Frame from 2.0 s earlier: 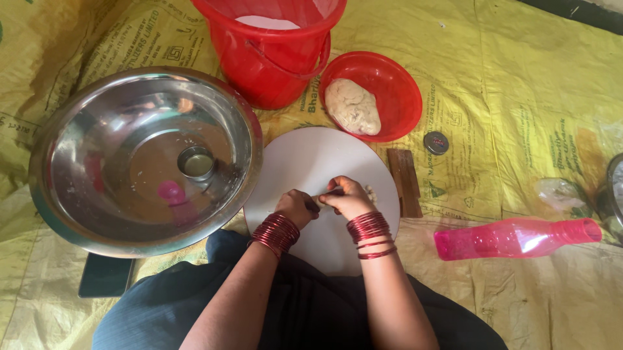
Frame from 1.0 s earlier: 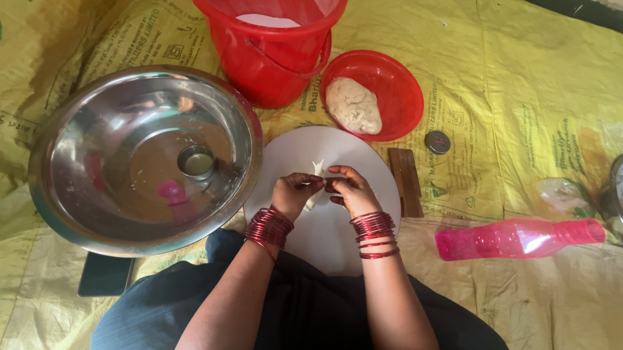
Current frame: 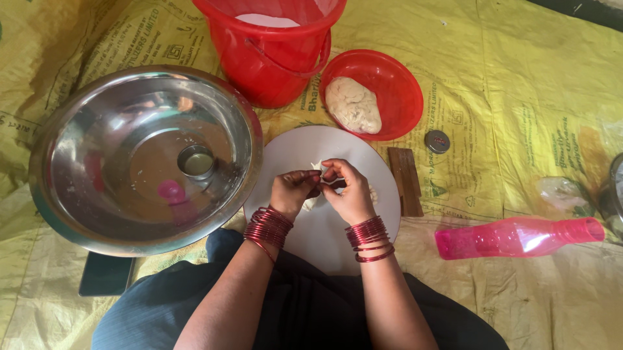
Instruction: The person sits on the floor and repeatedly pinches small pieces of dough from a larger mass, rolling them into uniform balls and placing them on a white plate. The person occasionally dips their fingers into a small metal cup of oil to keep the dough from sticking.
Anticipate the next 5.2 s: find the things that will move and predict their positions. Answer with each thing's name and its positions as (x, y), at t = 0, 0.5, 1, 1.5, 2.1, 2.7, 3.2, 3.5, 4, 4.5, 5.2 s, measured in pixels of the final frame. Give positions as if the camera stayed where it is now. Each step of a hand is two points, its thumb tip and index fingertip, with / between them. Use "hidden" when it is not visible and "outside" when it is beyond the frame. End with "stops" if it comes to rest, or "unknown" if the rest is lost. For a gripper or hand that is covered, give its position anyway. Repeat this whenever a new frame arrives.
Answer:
left hand: (316, 178)/(318, 175) (313, 171)/(319, 181) (315, 175)/(319, 181) (313, 179)/(318, 182) (312, 182)/(311, 186) (308, 197)/(307, 196) (305, 196)/(306, 194) (303, 192)/(304, 190) (310, 205)/(305, 197) (312, 208)/(310, 196) (309, 201)/(305, 196)
right hand: (321, 184)/(323, 164) (318, 184)/(321, 176) (319, 186)/(318, 172) (318, 186)/(317, 174) (316, 189)/(318, 181) (375, 181)/(374, 185) (330, 190)/(333, 177) (318, 206)/(314, 195) (324, 203)/(321, 186) (322, 212)/(321, 212) (341, 189)/(336, 187)

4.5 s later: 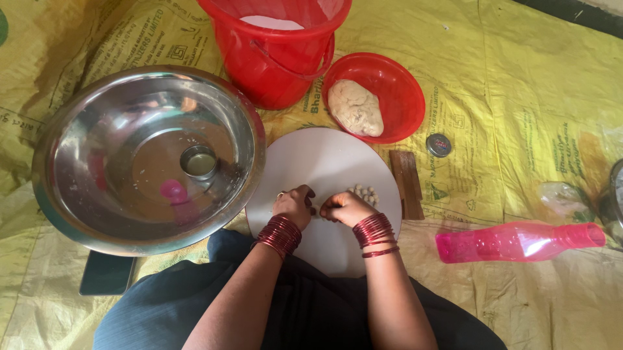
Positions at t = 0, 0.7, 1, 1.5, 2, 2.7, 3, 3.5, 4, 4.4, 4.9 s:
left hand: (313, 209)/(310, 197) (310, 202)/(305, 197) (309, 202)/(304, 198) (304, 202)/(306, 201) (317, 210)/(306, 199) (323, 192)/(325, 183) (322, 191)/(321, 181) (318, 184)/(317, 180) (318, 179)/(319, 179) (323, 183)/(323, 177) (325, 181)/(329, 185)
right hand: (323, 213)/(321, 213) (342, 191)/(337, 189) (339, 185)/(337, 183) (335, 194)/(334, 188) (329, 192)/(327, 193) (336, 187)/(332, 181) (332, 190)/(329, 181) (328, 183)/(325, 176) (332, 181)/(329, 179) (335, 180)/(333, 177) (333, 183)/(337, 173)

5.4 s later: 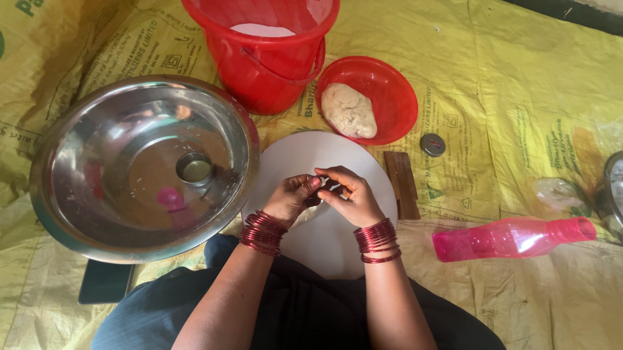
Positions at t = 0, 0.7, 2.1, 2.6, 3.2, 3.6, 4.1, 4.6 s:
small strip of dough: (309, 213) (309, 213) (317, 202) (314, 203) (314, 207) (311, 209) (307, 212) (303, 216)
tiny dough ball: hidden hidden hidden hidden hidden (327, 183) (319, 200) (317, 202)
left hand: (315, 180)/(321, 186) (315, 180)/(317, 185) (314, 208)/(310, 203) (315, 216)/(316, 214) (316, 217)/(314, 210) (319, 211)/(318, 208) (317, 208)/(316, 200) (317, 207)/(314, 202)
right hand: (322, 193)/(318, 174) (319, 186)/(320, 174) (330, 192)/(334, 189) (319, 207)/(325, 204) (324, 206)/(322, 209) (341, 181)/(333, 187) (323, 205)/(321, 200) (319, 210)/(318, 200)

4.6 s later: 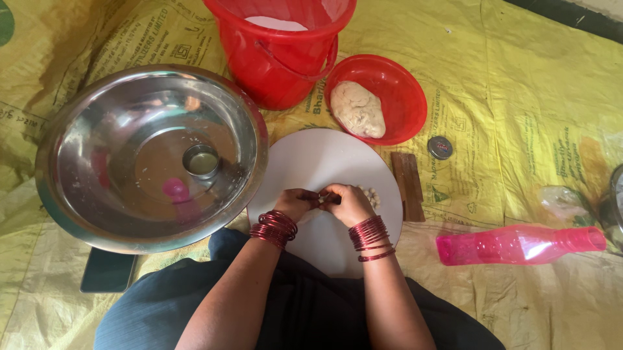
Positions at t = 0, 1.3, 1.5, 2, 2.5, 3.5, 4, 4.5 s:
small strip of dough: (310, 212) (310, 212) (310, 212) (310, 212) (310, 212) (310, 212) (326, 198) (322, 205)
tiny dough ball: (320, 198) (323, 185) (323, 188) (321, 189) (319, 187) hidden hidden hidden
left hand: (320, 204)/(317, 198) (316, 184)/(320, 192) (315, 183)/(320, 193) (315, 184)/(321, 191) (316, 186)/(317, 192) (310, 183)/(308, 188) (322, 203)/(319, 204) (315, 193)/(316, 204)
right hand: (323, 207)/(322, 197) (321, 194)/(318, 177) (321, 193)/(321, 183) (320, 192)/(322, 185) (322, 193)/(322, 185) (400, 171)/(396, 172) (342, 195)/(341, 191) (326, 206)/(324, 207)

